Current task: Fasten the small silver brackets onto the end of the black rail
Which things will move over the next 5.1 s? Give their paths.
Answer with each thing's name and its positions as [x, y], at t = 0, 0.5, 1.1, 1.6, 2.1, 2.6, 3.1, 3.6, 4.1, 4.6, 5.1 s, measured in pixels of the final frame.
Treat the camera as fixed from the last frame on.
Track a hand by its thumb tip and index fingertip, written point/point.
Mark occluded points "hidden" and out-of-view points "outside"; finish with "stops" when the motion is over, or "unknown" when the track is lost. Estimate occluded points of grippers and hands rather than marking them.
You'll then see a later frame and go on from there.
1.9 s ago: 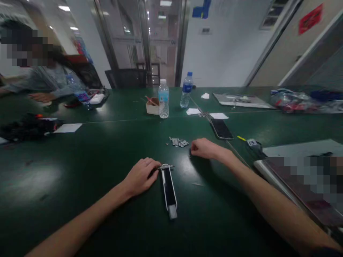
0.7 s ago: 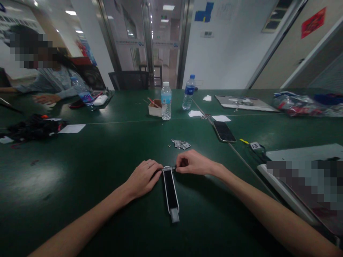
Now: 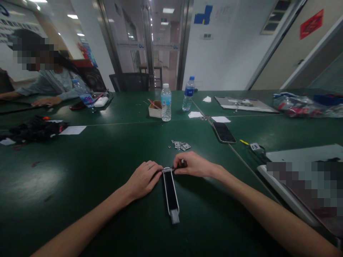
right hand: [176, 172]/[175, 168] [194, 161]/[191, 160] [189, 166]/[189, 165] [178, 172]/[178, 171] [177, 172]/[178, 171] [178, 172]/[175, 171] [175, 173]/[171, 169] [187, 148]/[184, 141] [191, 150]/[183, 144] [193, 152]/[193, 152] [180, 168]/[178, 168]

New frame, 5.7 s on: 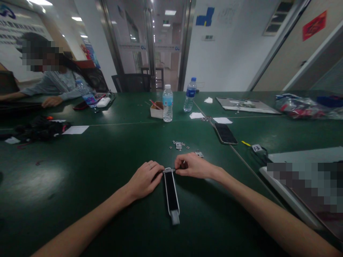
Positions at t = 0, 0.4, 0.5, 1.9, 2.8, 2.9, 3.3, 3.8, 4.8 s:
small silver bracket: [178, 145] [178, 145] [178, 145] [179, 146] [192, 141] stops
right hand: [177, 173]/[177, 171] [176, 173]/[176, 171] [176, 174]/[176, 171] [181, 154]/[178, 145] [187, 149]/[184, 147] [189, 149]/[186, 150] [179, 164]/[177, 166] [180, 172]/[178, 169] [177, 174]/[177, 170]

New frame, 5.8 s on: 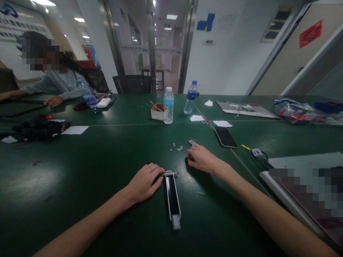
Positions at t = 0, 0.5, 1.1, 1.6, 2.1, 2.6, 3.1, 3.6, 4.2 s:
tiny silver nut: hidden hidden hidden hidden hidden [177, 148] [177, 148] [178, 148] [171, 156]
left hand: [161, 178]/[166, 175] [162, 178]/[166, 175] [162, 179]/[166, 175] [162, 179]/[166, 175] [162, 179]/[166, 175] [162, 178]/[166, 175] [162, 178]/[166, 175] [161, 179]/[166, 175] [159, 174]/[161, 167]
right hand: [189, 160]/[190, 160] [185, 147]/[183, 146] [183, 147]/[183, 148] [184, 148]/[182, 148] [184, 148]/[183, 148] [180, 149]/[178, 149] [180, 149]/[178, 151] [181, 151]/[179, 151] [172, 155]/[169, 156]

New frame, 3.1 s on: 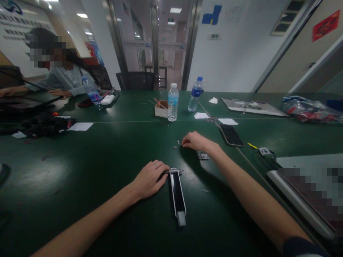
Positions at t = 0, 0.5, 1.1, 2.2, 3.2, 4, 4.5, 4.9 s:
tiny silver nut: [182, 145] [182, 145] [175, 153] [163, 165] [163, 164] [163, 165] [162, 166] [164, 169]
left hand: [166, 175]/[171, 172] [166, 175]/[170, 172] [164, 171]/[166, 164] [162, 168]/[165, 165] [161, 168]/[163, 165] [161, 168]/[162, 164] [160, 168]/[163, 164] [162, 171]/[164, 167]
right hand: [184, 147]/[182, 148] [185, 148]/[183, 148] [176, 152]/[174, 153] [166, 166]/[164, 160] [166, 166]/[163, 164] [163, 165]/[164, 160] [162, 166]/[163, 161] [182, 172]/[180, 167]

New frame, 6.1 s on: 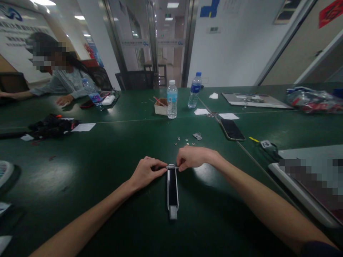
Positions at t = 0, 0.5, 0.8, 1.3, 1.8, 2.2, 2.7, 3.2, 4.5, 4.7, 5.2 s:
left hand: [165, 169]/[168, 167] [165, 170]/[167, 165] [165, 170]/[166, 166] [165, 170]/[166, 167] [165, 169]/[166, 166] [166, 170]/[166, 166] [165, 170]/[166, 166] [166, 169]/[167, 167] [166, 167]/[169, 165] [167, 167]/[169, 165] [165, 168]/[167, 160]
right hand: [181, 171]/[181, 172] [183, 170]/[180, 168] [180, 168]/[179, 168] [181, 169]/[179, 168] [181, 170]/[179, 166] [180, 169]/[178, 167] [181, 172]/[179, 167] [182, 169]/[181, 167] [202, 139]/[200, 138] [192, 138]/[190, 137] [189, 139]/[189, 140]

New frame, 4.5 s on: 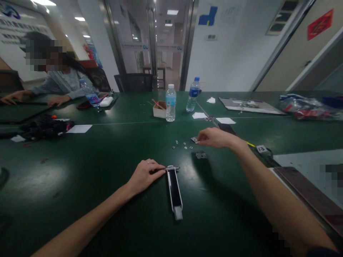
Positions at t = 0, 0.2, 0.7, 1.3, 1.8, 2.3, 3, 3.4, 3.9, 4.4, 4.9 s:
black rail with silver frame: [174, 191] [174, 191] [174, 191] [174, 191] [174, 191] [174, 191] [175, 190] [175, 190] [174, 188] [178, 185] [179, 185]
left hand: [164, 171]/[167, 168] [164, 171]/[167, 168] [163, 172]/[165, 164] [161, 167]/[159, 167] [159, 168]/[160, 165] [159, 169]/[160, 166] [161, 172]/[163, 170] [162, 172]/[165, 170] [162, 171]/[163, 169] [162, 174]/[169, 166] [163, 176]/[169, 167]
right hand: [200, 143]/[198, 141] [190, 142]/[188, 140] [187, 142]/[187, 144] [161, 164]/[161, 168] [161, 164]/[161, 168] [164, 164]/[163, 166] [180, 168]/[179, 169] [180, 168]/[180, 170] [179, 167]/[179, 168] [183, 164]/[182, 165] [185, 154]/[184, 155]

